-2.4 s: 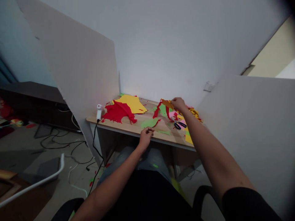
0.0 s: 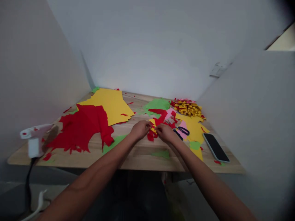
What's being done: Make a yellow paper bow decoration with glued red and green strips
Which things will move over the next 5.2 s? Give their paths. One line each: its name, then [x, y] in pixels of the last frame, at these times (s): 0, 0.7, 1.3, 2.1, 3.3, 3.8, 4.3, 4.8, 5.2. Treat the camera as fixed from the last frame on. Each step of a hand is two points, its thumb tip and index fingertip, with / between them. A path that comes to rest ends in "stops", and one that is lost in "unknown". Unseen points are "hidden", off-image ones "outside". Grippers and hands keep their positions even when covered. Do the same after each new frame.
yellow paper bow with red streamers: [154, 126] [165, 98] [169, 101] [164, 95] [157, 157] [153, 153] stops
black-handled scissors: [179, 130] [179, 130] [179, 130] [185, 124] [187, 127] stops
left hand: [151, 127]/[153, 126] [161, 103]/[155, 82] [168, 104]/[166, 101] [165, 89]/[161, 89] [154, 166]/[158, 164] [124, 140]/[128, 137] [121, 143]/[120, 140] [123, 149]/[122, 149] [128, 130]/[126, 131]
right hand: [159, 130]/[156, 130] [173, 90]/[170, 93] [180, 88]/[175, 88] [184, 127]/[187, 123] [174, 143]/[173, 143] [158, 135]/[158, 134] [155, 115]/[156, 118] [143, 121]/[140, 119] [135, 139]/[136, 140]

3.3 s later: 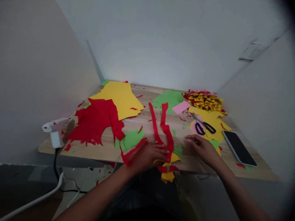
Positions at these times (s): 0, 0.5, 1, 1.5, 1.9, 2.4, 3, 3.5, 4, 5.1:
yellow paper bow with red streamers: [167, 155] [163, 151] [164, 153] [164, 153] [164, 152] [162, 152] [162, 150] [162, 150] [160, 150] [160, 146]
left hand: [165, 165]/[169, 163] [133, 138]/[137, 135] [130, 140]/[129, 136] [132, 146]/[131, 146] [136, 127]/[135, 128] [118, 114]/[117, 111] [138, 134]/[136, 131] [120, 107]/[115, 108] [130, 92]/[129, 91] [141, 138]/[138, 141]
right hand: [186, 141]/[185, 141] [168, 133]/[168, 131] [165, 110]/[167, 113] [152, 117]/[149, 114] [144, 136]/[145, 137] [144, 135]/[140, 132] [146, 131]/[140, 125] [147, 132]/[140, 125] [146, 132]/[141, 119] [178, 154]/[174, 152]

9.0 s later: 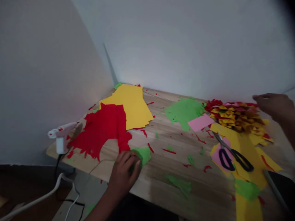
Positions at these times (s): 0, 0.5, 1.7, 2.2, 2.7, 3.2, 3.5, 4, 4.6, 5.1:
torn red crepe paper sheet: [102, 128] [100, 127] [95, 123] [88, 125] [86, 125] [85, 126] [83, 127] [81, 127] [78, 123] [77, 125]
stack of large yellow and colored sheets: [130, 105] [130, 105] [130, 105] [130, 105] [130, 105] [130, 105] [130, 105] [130, 105] [128, 109] [127, 110]
oval green crepe paper scrap: [142, 156] [97, 174] stops
left hand: [137, 161]/[139, 163] [129, 150]/[131, 138] [114, 140]/[109, 129] [114, 140]/[101, 128] [113, 140]/[101, 128] [112, 141]/[100, 128] [110, 142]/[100, 127] [99, 144]/[90, 128] [91, 147]/[78, 133] [93, 146]/[81, 134]
right hand: [250, 97]/[250, 99] [135, 134]/[134, 121] [131, 130]/[133, 129] [117, 124]/[118, 113] [107, 123]/[114, 114] [104, 124]/[110, 118] [104, 123]/[108, 116] [101, 126]/[108, 117] [112, 122]/[114, 115] [106, 128]/[109, 121]

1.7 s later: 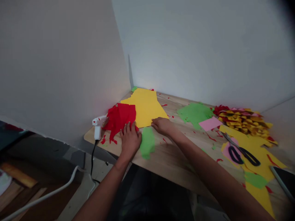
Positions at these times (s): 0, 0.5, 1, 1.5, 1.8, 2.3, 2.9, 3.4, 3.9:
torn red crepe paper sheet: [121, 118] [116, 119] [115, 118] [115, 119] [115, 119] [114, 119] [114, 115] stops
left hand: [138, 132]/[134, 123] [138, 132]/[128, 121] [137, 133]/[128, 121] [137, 133]/[128, 121] [135, 133]/[128, 120] [127, 134]/[122, 120] [121, 135]/[113, 123] [123, 135]/[115, 124] [123, 135]/[117, 123]
right hand: [152, 125]/[152, 126] [138, 120]/[138, 112] [131, 119]/[135, 112] [127, 119]/[132, 115] [128, 118]/[130, 113] [126, 120]/[130, 114] [135, 118]/[136, 112] [130, 122]/[131, 117] [126, 124]/[132, 118]

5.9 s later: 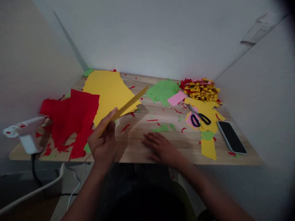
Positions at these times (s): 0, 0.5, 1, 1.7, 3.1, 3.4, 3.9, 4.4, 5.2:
small yellow paper rectangle: [124, 109] [146, 118] [147, 126] [148, 127] [141, 130] [139, 131] [140, 129] [144, 128] [145, 126]
small green crepe paper scrap: [161, 128] [183, 118] stops
left hand: [113, 119]/[115, 109] [130, 131]/[136, 120] [144, 143]/[149, 141] [140, 133]/[143, 130] [148, 137]/[153, 130] [155, 141]/[157, 131] [157, 138]/[158, 131] [152, 137]/[153, 131] [107, 140]/[97, 128]
right hand: [148, 154]/[143, 139] [135, 206]/[135, 201] [156, 150]/[154, 144] [165, 132]/[165, 136] [164, 132]/[164, 136] [164, 133]/[164, 137] [165, 133]/[164, 138] [165, 133]/[165, 137] [166, 134]/[166, 135]

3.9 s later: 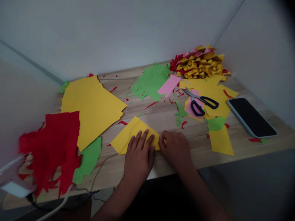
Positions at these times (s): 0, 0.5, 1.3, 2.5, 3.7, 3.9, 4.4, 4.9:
small yellow paper rectangle: [136, 135] [140, 133] [140, 131] [137, 134] [139, 133] [139, 137] [144, 148] [142, 155]
stack of large yellow and colored sheets: [92, 107] [92, 107] [92, 107] [64, 97] [84, 111] [84, 111] [83, 107] [78, 106]
left hand: [152, 147]/[153, 136] [143, 151]/[144, 142] [84, 176]/[74, 160] [65, 117]/[59, 114] [132, 142]/[132, 137] [118, 134]/[114, 126] [81, 131]/[82, 114] [90, 127]/[92, 116]
right hand: [162, 137]/[162, 142] [161, 137]/[163, 141] [163, 138]/[164, 138] [161, 138]/[161, 140] [161, 138]/[162, 139] [163, 139]/[163, 141] [153, 143]/[153, 144] [105, 101]/[110, 105]

